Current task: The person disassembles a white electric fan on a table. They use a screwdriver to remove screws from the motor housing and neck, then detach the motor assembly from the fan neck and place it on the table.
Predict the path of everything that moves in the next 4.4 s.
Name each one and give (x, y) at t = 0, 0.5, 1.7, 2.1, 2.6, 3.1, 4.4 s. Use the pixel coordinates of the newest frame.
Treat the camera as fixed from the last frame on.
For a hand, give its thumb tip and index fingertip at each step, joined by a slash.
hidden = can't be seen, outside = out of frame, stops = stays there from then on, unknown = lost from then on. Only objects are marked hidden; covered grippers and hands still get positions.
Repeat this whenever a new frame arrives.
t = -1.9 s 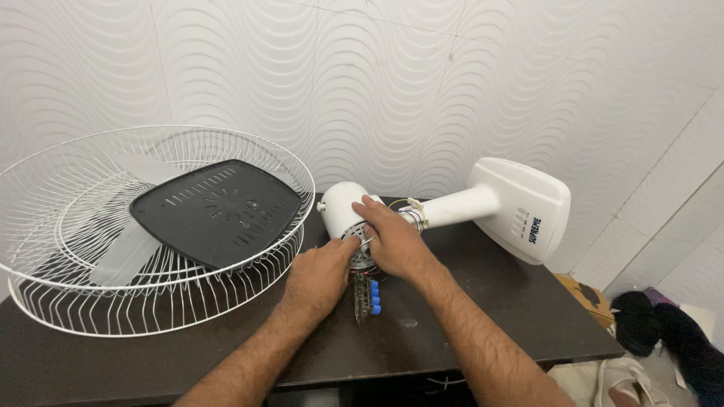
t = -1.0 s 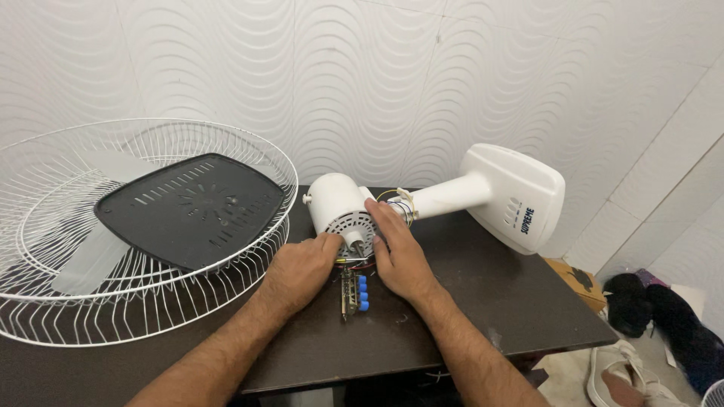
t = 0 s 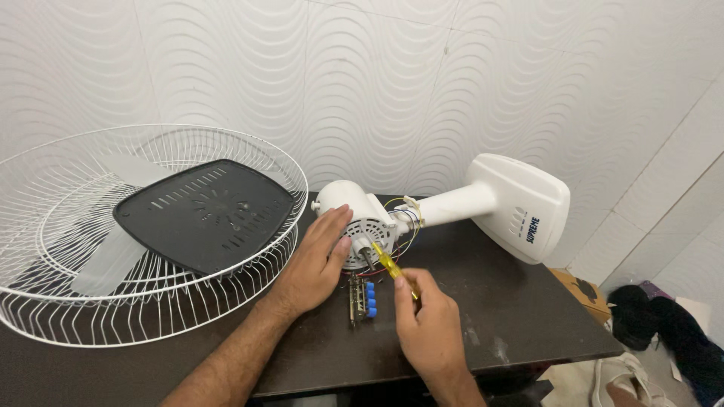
yellow-handled screwdriver: (390, 266) (373, 281) (373, 279) (374, 280) (373, 276) (365, 275) (361, 270)
left hand: (349, 238)/(350, 209) (335, 247)/(341, 209) (333, 252)/(340, 218) (334, 255)/(341, 219) stops
right hand: (398, 279)/(400, 274) (372, 289)/(379, 284) (375, 288)/(380, 287) (376, 288)/(382, 286) (376, 284)/(385, 285) (356, 279)/(370, 272) (361, 273)/(370, 267)

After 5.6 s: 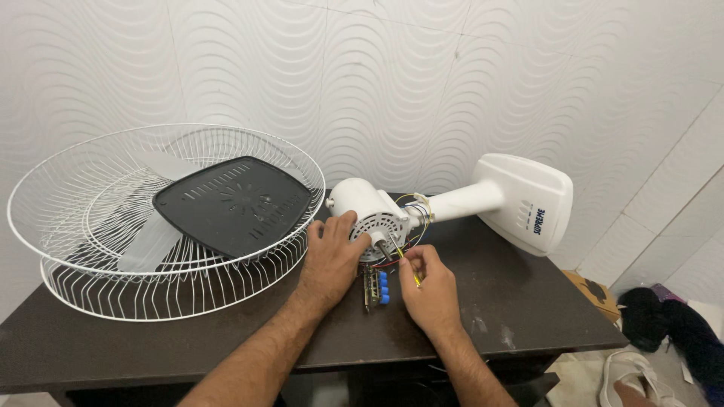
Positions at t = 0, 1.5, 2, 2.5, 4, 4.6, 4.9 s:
yellow-handled screwdriver: (405, 261) (403, 260) (402, 260) (402, 258) (404, 262) (420, 278) (400, 268)
left hand: (356, 252)/(364, 238) (356, 251)/(363, 236) (366, 244)/(360, 231) (357, 246)/(365, 231) (329, 254)/(329, 251) (360, 257)/(361, 210) (365, 240)/(370, 200)
right hand: (403, 260)/(409, 257) (403, 262)/(408, 260) (403, 262)/(408, 260) (404, 263)/(408, 261) (404, 263)/(409, 262) (422, 288)/(424, 271) (400, 271)/(402, 268)

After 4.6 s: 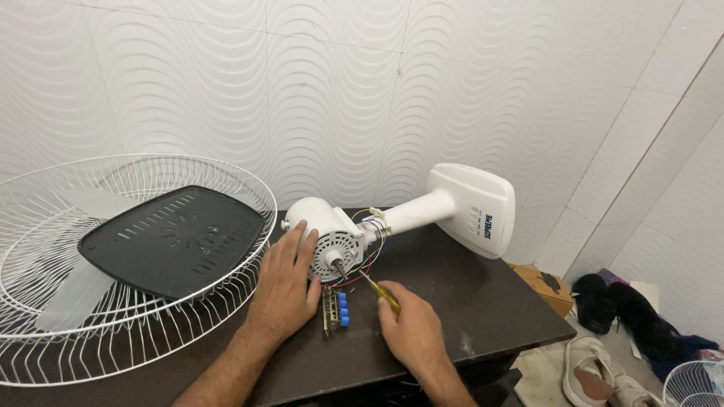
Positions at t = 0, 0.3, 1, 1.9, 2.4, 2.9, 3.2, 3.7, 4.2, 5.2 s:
yellow-handled screwdriver: (380, 292) (359, 284) (355, 287) (347, 276) (348, 271) (351, 277) (349, 275) (348, 272) (352, 275) (361, 285)
left hand: (316, 278)/(313, 229) (321, 260)/(322, 218) (318, 262)/(319, 223) (318, 261)/(321, 220) (317, 262)/(320, 220) (316, 262)/(319, 222) (317, 262)/(320, 220) (318, 262)/(320, 220) (317, 262)/(320, 220) (318, 270)/(323, 259)
right hand: (383, 302)/(384, 284) (359, 287)/(361, 283) (355, 289)/(355, 282) (347, 283)/(356, 289) (346, 276)/(356, 293) (343, 279)/(359, 288) (346, 278)/(358, 288) (344, 275)/(359, 290) (347, 278)/(359, 286) (354, 286)/(362, 287)

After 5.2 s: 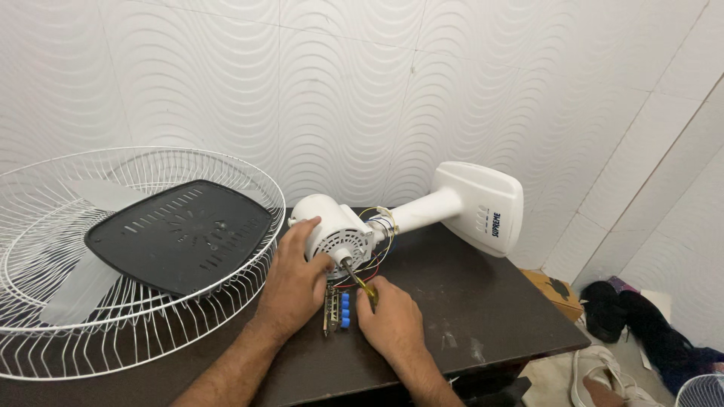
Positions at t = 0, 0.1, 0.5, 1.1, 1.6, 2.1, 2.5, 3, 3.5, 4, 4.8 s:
left hand: (325, 274)/(330, 262) (328, 284)/(335, 277) (335, 279)/(334, 274) (338, 280)/(337, 273) (321, 267)/(327, 225) stops

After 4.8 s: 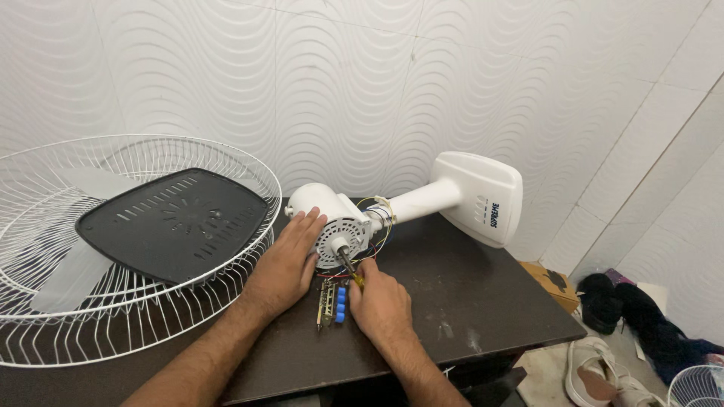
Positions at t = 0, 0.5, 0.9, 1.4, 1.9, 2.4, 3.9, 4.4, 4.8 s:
left hand: (316, 256)/(322, 215) (315, 257)/(322, 214) (316, 257)/(323, 216) (316, 258)/(323, 215) (316, 257)/(322, 214) (324, 269)/(333, 259) (335, 264)/(333, 259) stops

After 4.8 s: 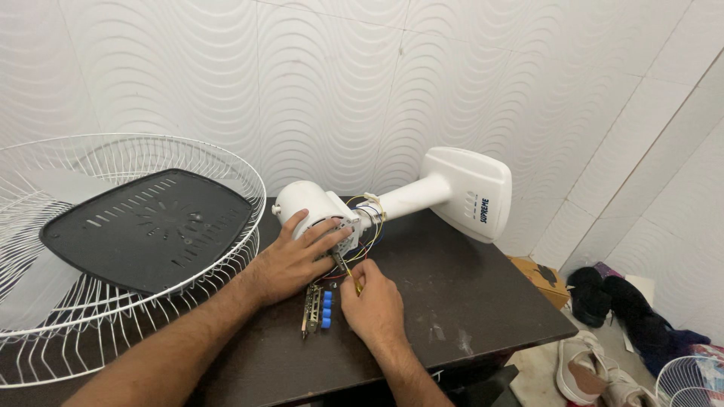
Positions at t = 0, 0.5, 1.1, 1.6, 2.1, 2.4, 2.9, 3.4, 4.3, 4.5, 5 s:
white fan body with motor, neck and base: (399, 202) (399, 203) (399, 203) (399, 203) (402, 201) (399, 200) (382, 191) (392, 205) (400, 203) (406, 197) (400, 203)
yellow-handled screwdriver: (353, 282) (361, 269) (366, 267) (368, 268) (354, 260) (353, 260) (357, 257) (353, 264) (379, 197) (357, 189) (340, 191)
switch assembly with blue buttons: (318, 309) (318, 309) (306, 297) (298, 299) (286, 301) stops
left hand: (323, 270)/(325, 263) (309, 264)/(313, 245) (311, 310)/(311, 285) (313, 276)/(310, 244) (309, 241)/(300, 227) (312, 246)/(296, 228) (320, 247)/(306, 230) (324, 247)/(322, 212) (323, 248)/(323, 203) (324, 246)/(326, 204) (333, 229)/(325, 205)
right hand: (348, 279)/(355, 279) (346, 266)/(355, 274) (354, 265)/(356, 273) (357, 265)/(359, 267) (339, 260)/(342, 264) (338, 261)/(341, 268) (342, 254)/(347, 268) (333, 257)/(340, 272) (389, 183)/(380, 188) (359, 169)/(354, 179) (330, 179)/(333, 169)

